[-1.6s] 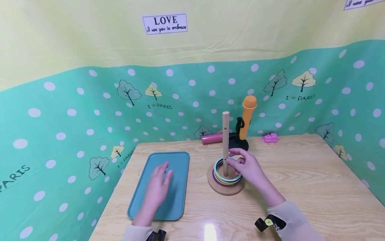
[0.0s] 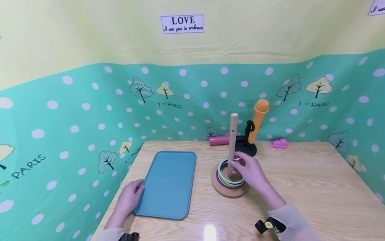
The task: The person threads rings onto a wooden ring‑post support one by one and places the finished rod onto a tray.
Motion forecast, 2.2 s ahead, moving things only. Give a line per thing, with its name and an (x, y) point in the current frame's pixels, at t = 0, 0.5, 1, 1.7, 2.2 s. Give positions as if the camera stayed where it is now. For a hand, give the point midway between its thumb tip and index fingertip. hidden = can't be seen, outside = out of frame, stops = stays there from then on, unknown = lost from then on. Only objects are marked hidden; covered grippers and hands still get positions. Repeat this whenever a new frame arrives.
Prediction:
wooden ring post with colored rings: (231, 169) (214, 166) (192, 163) (175, 166) (170, 167)
right hand: (228, 161) (210, 156) (186, 155) (168, 158) (163, 159)

